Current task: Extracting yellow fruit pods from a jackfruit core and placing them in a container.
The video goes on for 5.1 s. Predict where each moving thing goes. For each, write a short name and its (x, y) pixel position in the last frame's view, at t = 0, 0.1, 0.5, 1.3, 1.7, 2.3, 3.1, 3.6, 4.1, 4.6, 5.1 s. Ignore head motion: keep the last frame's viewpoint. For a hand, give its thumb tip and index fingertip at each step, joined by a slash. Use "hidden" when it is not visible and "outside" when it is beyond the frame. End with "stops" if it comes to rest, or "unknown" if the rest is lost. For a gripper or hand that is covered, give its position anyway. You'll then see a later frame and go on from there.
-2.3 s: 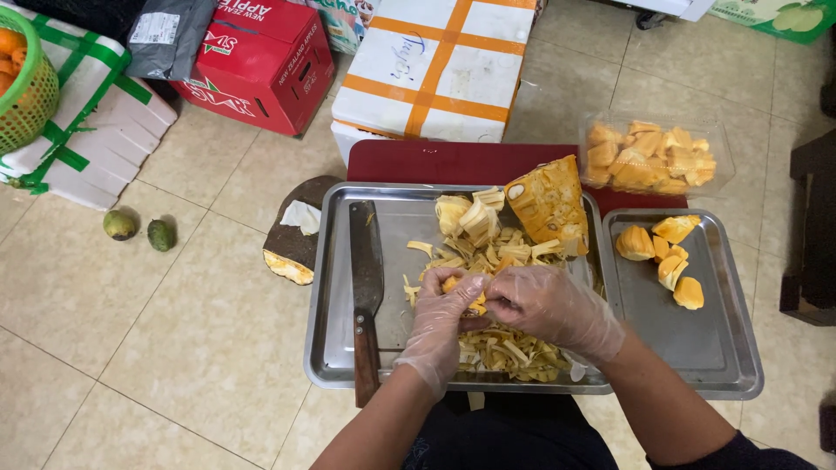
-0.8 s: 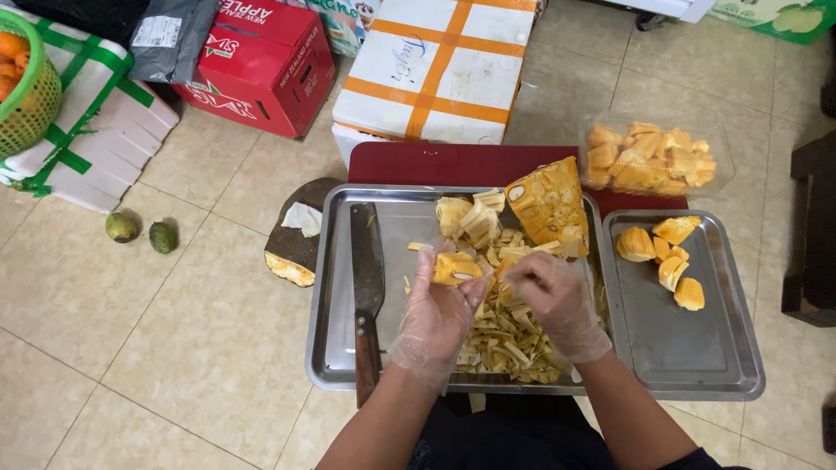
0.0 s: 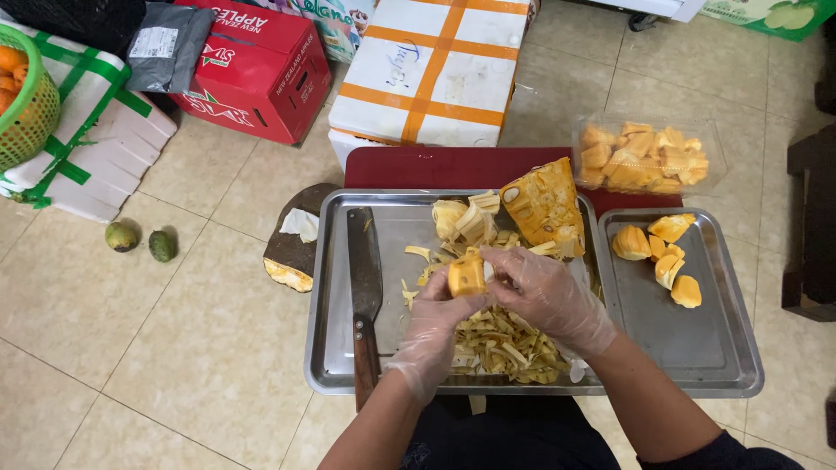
peeled yellow jackfruit pod: (468, 275) (466, 274) (462, 275) (465, 284) (457, 280) (609, 265) (679, 238) stops
jackfruit chunk with pale fibres: hidden hidden hidden hidden hidden (515, 281) (515, 281) (503, 274) (528, 256) (495, 252) (476, 268)
left hand: (493, 292)/(477, 270) (493, 292)/(476, 268) (478, 290)/(467, 271) (469, 301)/(466, 264) (466, 296)/(456, 250) (472, 301)/(445, 235) (443, 296)/(430, 256) (425, 303)/(408, 263) (442, 297)/(432, 260) (504, 274)/(491, 239) (495, 298)/(471, 246)
right hand: (483, 281)/(482, 258) (485, 280)/(482, 255) (492, 280)/(476, 257) (511, 258)/(512, 249) (506, 263)/(506, 266) (617, 268)/(624, 245) (578, 250)/(577, 231) (488, 297)/(505, 258) (564, 255)/(550, 215) (502, 285)/(511, 218) (506, 290)/(477, 251)

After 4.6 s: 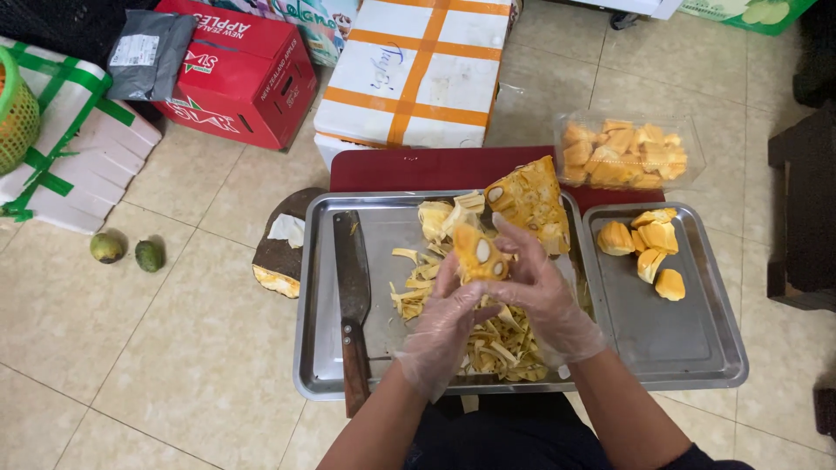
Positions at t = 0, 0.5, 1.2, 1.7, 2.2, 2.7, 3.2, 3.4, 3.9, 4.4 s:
jackfruit chunk with pale fibres: (478, 256) (459, 272) (466, 284) (467, 275) (414, 262) (438, 274) (451, 278) (453, 276) (450, 278) (448, 293)
small fibrous jackfruit segment: hidden hidden hidden (510, 246) (523, 230) (497, 250) (492, 251) (489, 252) (480, 253) (480, 253)
left hand: (485, 279)/(474, 242) (479, 302)/(454, 250) (483, 311)/(448, 241) (473, 303)/(446, 229) (417, 273)/(400, 243) (422, 278)/(425, 254) (428, 269)/(443, 248) (428, 267)/(444, 245) (428, 260)/(444, 246) (435, 255)/(442, 267)
right hand: (485, 289)/(494, 221) (488, 294)/(459, 256) (487, 303)/(485, 282) (535, 242)/(510, 231) (493, 246)/(510, 228) (485, 274)/(507, 255) (472, 286)/(466, 269) (468, 268)/(477, 268) (460, 287)/(463, 278) (459, 296)/(451, 273)

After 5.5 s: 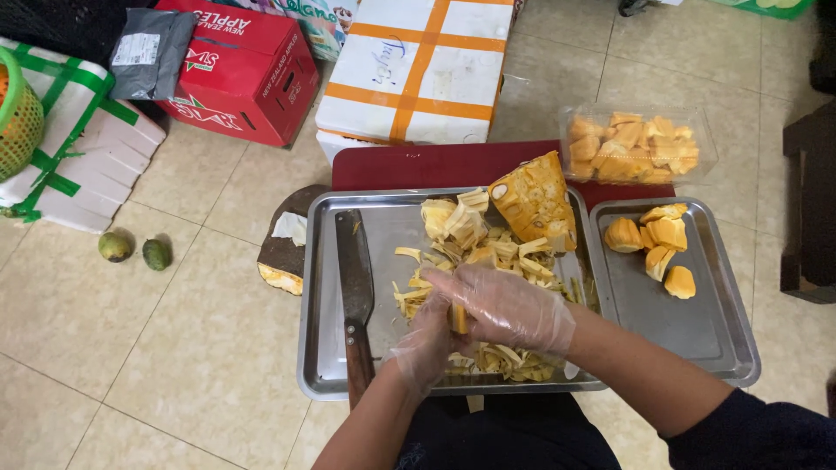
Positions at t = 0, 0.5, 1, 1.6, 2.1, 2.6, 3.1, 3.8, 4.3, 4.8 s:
jackfruit chunk with pale fibres: (458, 316) (466, 319) (464, 323) (473, 318) (473, 321) (475, 313) (475, 304) (449, 279) stops
left hand: (453, 285)/(469, 300) (471, 291)/(479, 318) (468, 293)/(461, 326) (473, 288)/(485, 302) (486, 288)/(497, 285) (475, 300)/(498, 286) (488, 304)/(497, 283) (440, 265)/(457, 255) (439, 269)/(449, 251) (444, 272)/(446, 250)
right hand: (469, 311)/(421, 260) (476, 316)/(420, 271) (480, 319)/(419, 285) (480, 303)/(427, 255) (489, 297)/(447, 268) (493, 267)/(482, 268) (474, 280)/(479, 282) (470, 276)/(475, 276) (457, 289)/(460, 283) (465, 283)/(471, 289)

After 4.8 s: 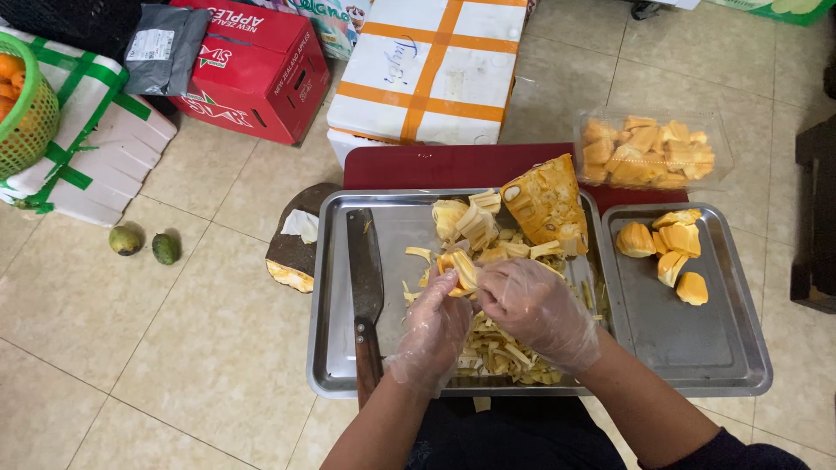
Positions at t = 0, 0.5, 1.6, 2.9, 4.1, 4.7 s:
left hand: (454, 272)/(456, 250) (456, 272)/(458, 241) (470, 292)/(458, 245) (471, 284)/(463, 253) (477, 289)/(467, 258) (458, 289)/(449, 259)
right hand: (476, 284)/(481, 289) (472, 283)/(471, 284) (504, 270)/(509, 280) (482, 290)/(479, 284) (486, 280)/(476, 269) (490, 281)/(484, 278)

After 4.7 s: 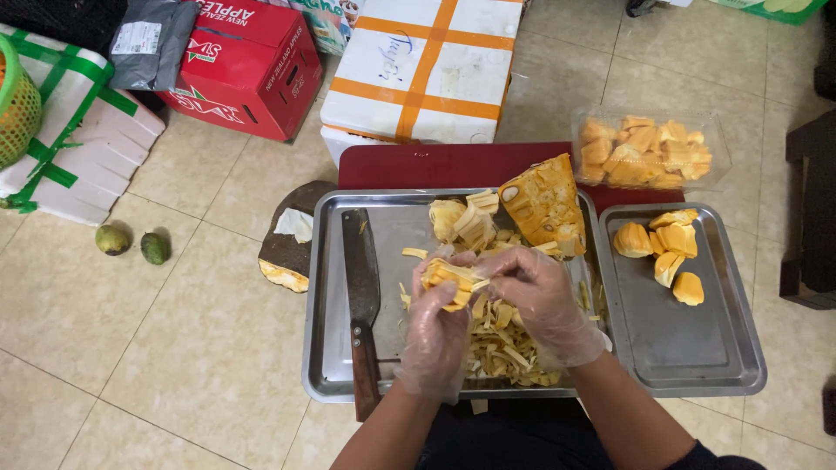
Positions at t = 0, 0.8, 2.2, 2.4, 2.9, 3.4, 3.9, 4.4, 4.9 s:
left hand: (456, 287)/(447, 256) (445, 280)/(448, 260) (470, 308)/(460, 273) (453, 294)/(441, 258) (426, 281)/(429, 256) (448, 275)/(432, 264) (464, 280)/(443, 264) (463, 281)/(448, 261) (476, 294)/(462, 264)
right hand: (489, 278)/(482, 275) (475, 286)/(467, 269) (472, 281)/(474, 282) (478, 270)/(479, 266) (481, 270)/(482, 266) (500, 279)/(484, 257) (461, 294)/(464, 288) (471, 291)/(467, 273) (483, 283)/(473, 275)

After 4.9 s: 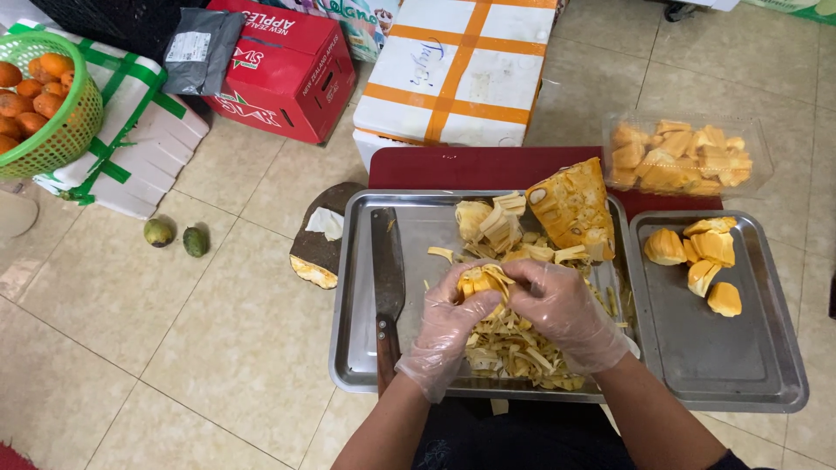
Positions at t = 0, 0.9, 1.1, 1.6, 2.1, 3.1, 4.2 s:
left hand: (501, 295)/(488, 265) (497, 299)/(480, 270) (488, 287)/(471, 257) (485, 287)/(478, 275) (489, 281)/(482, 270) (500, 303)/(499, 272) (502, 311)/(502, 293)
right hand: (509, 285)/(499, 276) (514, 278)/(505, 270) (512, 279)/(507, 261) (508, 299)/(496, 277) (512, 297)/(497, 277) (525, 308)/(504, 283) (495, 297)/(503, 298)

